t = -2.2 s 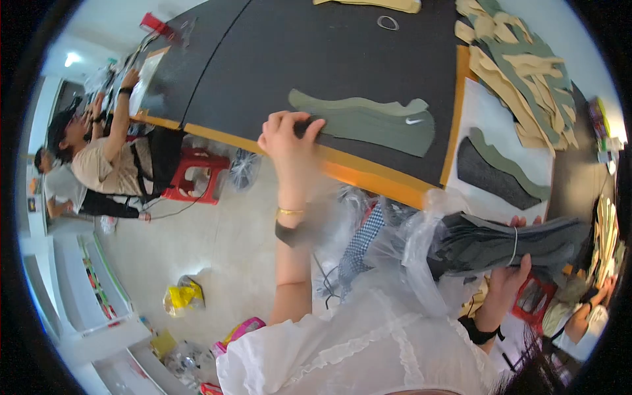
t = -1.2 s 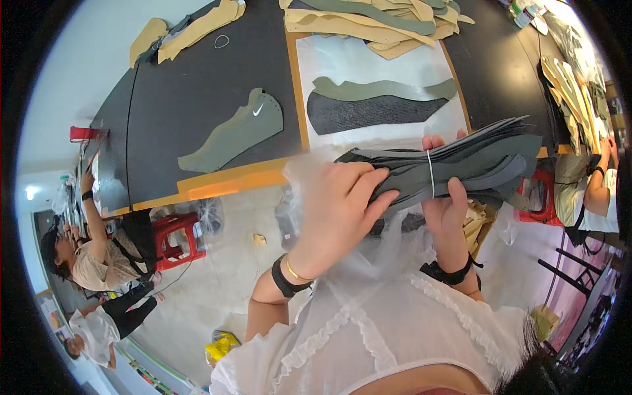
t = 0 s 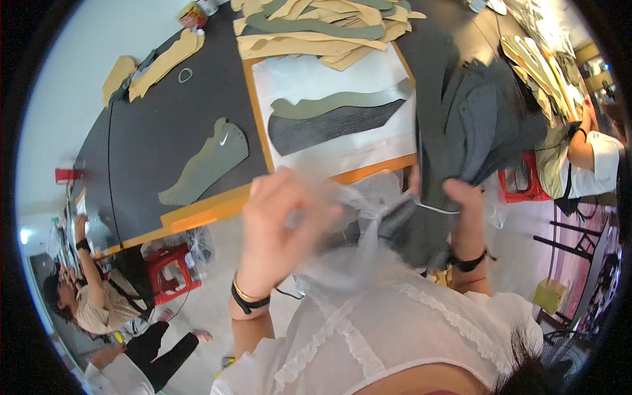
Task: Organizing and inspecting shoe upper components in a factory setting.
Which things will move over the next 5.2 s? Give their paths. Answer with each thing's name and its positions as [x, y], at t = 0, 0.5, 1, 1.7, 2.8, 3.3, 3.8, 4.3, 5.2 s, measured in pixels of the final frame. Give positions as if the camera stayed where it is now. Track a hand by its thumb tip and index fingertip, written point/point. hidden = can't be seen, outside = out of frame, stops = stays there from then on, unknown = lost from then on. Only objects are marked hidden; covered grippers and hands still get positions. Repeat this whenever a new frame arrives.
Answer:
bundle of dark green strips: [456, 163] [415, 177] [409, 188] [465, 160] [353, 232] stops
wavy dark green strip: hidden [378, 181] [374, 202] [122, 195] [336, 146] [343, 112] [347, 142] [343, 119] [342, 122]
white rubber band: [434, 208] [443, 206] [437, 222] [471, 204] [364, 226] stops
left hand: [337, 210]/[320, 210] [313, 156]/[316, 151] [306, 176]/[307, 180] [117, 246]/[128, 245] [243, 154]/[256, 142] [271, 135]/[250, 121] [274, 155]/[253, 143] [267, 134]/[260, 128] [256, 134]/[255, 128]
right hand: [444, 184]/[426, 162] [422, 186]/[407, 152] [419, 203]/[398, 181] [464, 181]/[456, 148] [396, 154]/[386, 134] [401, 96]/[406, 69] [424, 128]/[418, 123] [389, 116]/[384, 103] [407, 110]/[403, 101]

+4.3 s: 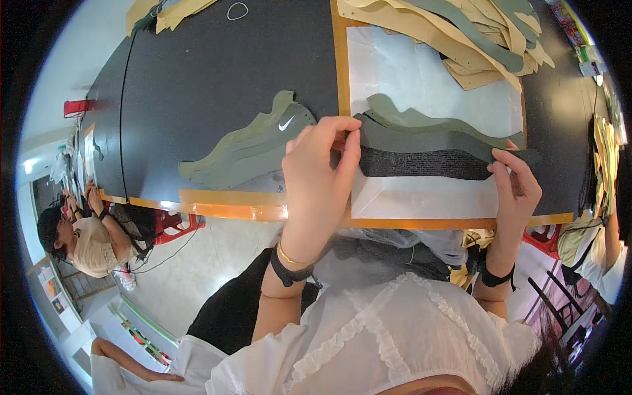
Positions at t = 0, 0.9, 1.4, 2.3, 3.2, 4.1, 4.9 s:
bundle of dark green strips: [395, 257] [395, 257] [395, 257] [394, 256] [593, 175] stops
wavy dark green strip: [442, 141] [428, 150] [436, 196] [559, 169] stops
clear plastic bag of shoe parts: [390, 252] [390, 252] [390, 252] [390, 252] [411, 252] [396, 241] [440, 274]
white rubber band: [412, 254] [412, 254] [412, 254] hidden [591, 184] [590, 177] [590, 177]
left hand: [355, 136]/[349, 124] [338, 127]/[335, 115] [361, 224]/[368, 175] [289, 245]/[296, 225] [349, 293]/[377, 255] [373, 240]/[401, 222] [427, 325]/[462, 316]
right hand: [491, 165]/[494, 151] [506, 163]/[508, 153] [492, 226]/[508, 202] [405, 264]/[402, 242] [587, 193]/[595, 169] [408, 260]/[409, 222] [457, 310]/[466, 293]

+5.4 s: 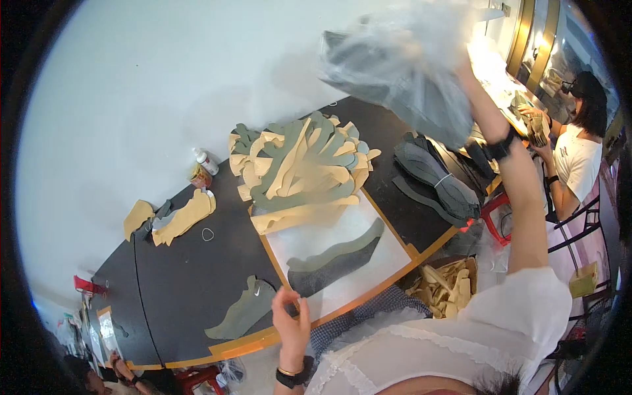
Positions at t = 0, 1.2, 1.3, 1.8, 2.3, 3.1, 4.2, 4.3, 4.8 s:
bundle of dark green strips: [438, 179] [444, 171] [450, 164] [454, 177] [446, 184] [418, 171] [428, 177] stops
wavy dark green strip: [427, 201] [427, 201] [427, 201] [427, 201] [427, 201] [427, 201] [412, 202] [415, 212] [351, 275]
clear plastic bag of shoe parts: [410, 69] [369, 109] stops
white rubber band: [442, 180] [449, 170] [460, 166] [462, 176] [459, 185] [478, 174] [441, 143] [442, 133] [418, 136]
left hand: [303, 301]/[285, 289] [431, 220]/[424, 206] [441, 179]/[425, 186] [447, 152]/[449, 155] [445, 162]/[447, 162] [418, 156]/[413, 152] [395, 177]/[392, 167] [402, 190]/[402, 180] [307, 331]/[299, 322]
right hand: [433, 55]/[425, 52] [444, 181]/[445, 145] [450, 178]/[450, 140] [464, 175]/[459, 163] [454, 182]/[457, 176] [473, 161]/[472, 160] [445, 145]/[444, 142] [445, 130]/[444, 122] [403, 289]/[383, 274]

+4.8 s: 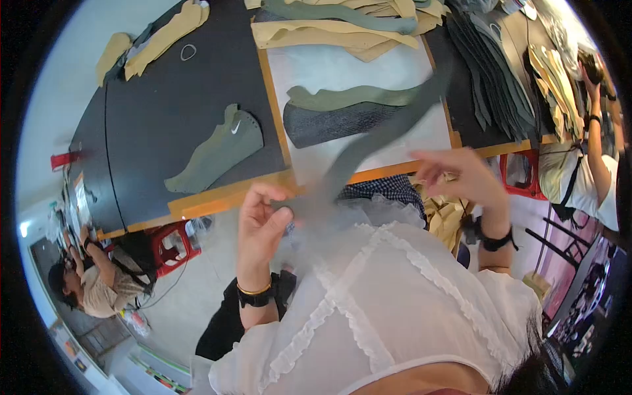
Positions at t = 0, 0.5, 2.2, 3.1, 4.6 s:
wavy dark green strip: [370, 141] [413, 174] [356, 125] [360, 124] [370, 122]
white rubber band: [519, 40] [500, 35] stops
left hand: [291, 210]/[282, 191] [350, 191]/[342, 163] [301, 153]/[293, 147] [303, 152]/[294, 148] [310, 155]/[309, 132]
right hand: [429, 189]/[413, 157] [377, 185]/[382, 179] [328, 132]/[342, 129] [329, 133]/[343, 129] [329, 136]/[347, 129]

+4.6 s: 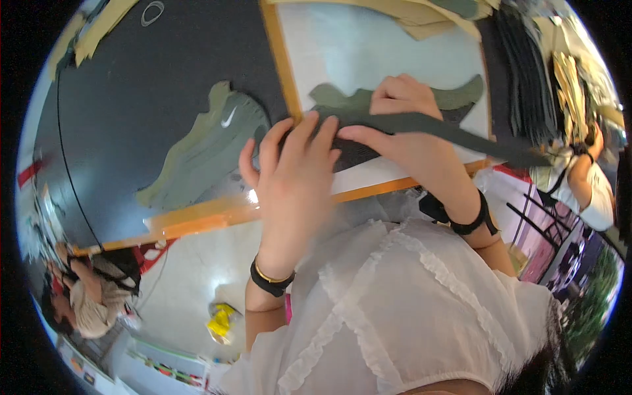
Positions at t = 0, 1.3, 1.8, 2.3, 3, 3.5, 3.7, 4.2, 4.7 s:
wavy dark green strip: [425, 123] [445, 106] [440, 108] [439, 111] [434, 115] [439, 108] [441, 109] [429, 111] [421, 111]
black mesh panel with olive trim: [370, 123] [370, 123] [370, 123] [370, 123] [370, 123] [370, 123] [370, 123] [379, 104] [385, 99]
left hand: [332, 154]/[332, 123] [443, 103]/[439, 93] [439, 97]/[424, 90] [440, 100]/[426, 92] [437, 99]/[426, 91] [431, 101]/[421, 92] [430, 98]/[420, 89] [421, 111]/[420, 94] [409, 135]/[406, 101]
right hand: [357, 128]/[383, 122] [455, 98]/[459, 98] [465, 96]/[463, 95] [459, 98]/[466, 99] [459, 98]/[467, 102] [476, 86]/[477, 84] [478, 109]/[479, 101] [430, 131]/[432, 106] [423, 132]/[431, 103]

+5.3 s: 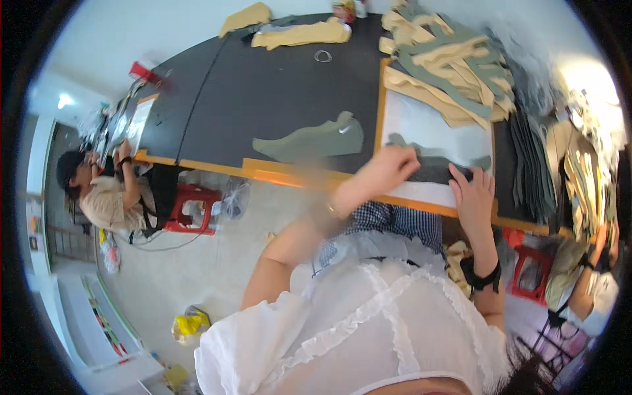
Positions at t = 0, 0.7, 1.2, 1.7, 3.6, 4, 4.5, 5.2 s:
wavy dark green strip: [434, 166] [301, 93] [278, 108] [264, 111] stops
green shoe panel with white swoosh: [314, 141] [314, 141] [314, 138] [591, 160] hidden hidden hidden hidden
black mesh panel with olive trim: [434, 168] [301, 93] [277, 108] [263, 111] stops
shoe panel with wavy green trim: hidden hidden hidden hidden [432, 99] [427, 165] [438, 171] [432, 179]
tan backing paper: [434, 99] [434, 99] [434, 99] [434, 99] [426, 107] [421, 182] [447, 185] [452, 207]
left hand: [415, 171]/[410, 166] [257, 98]/[259, 77] [279, 94]/[279, 76] [385, 48]/[396, 30] [301, 235]/[323, 218] [376, 155]/[387, 146] [382, 175]/[398, 166] [375, 191]/[402, 171]
right hand: [454, 183]/[456, 165] [432, 169]/[429, 152] [337, 143]/[335, 108] [585, 193]/[597, 184] [450, 113]/[451, 112] [447, 180]/[446, 168] [415, 197]/[411, 188] [451, 223]/[448, 218]

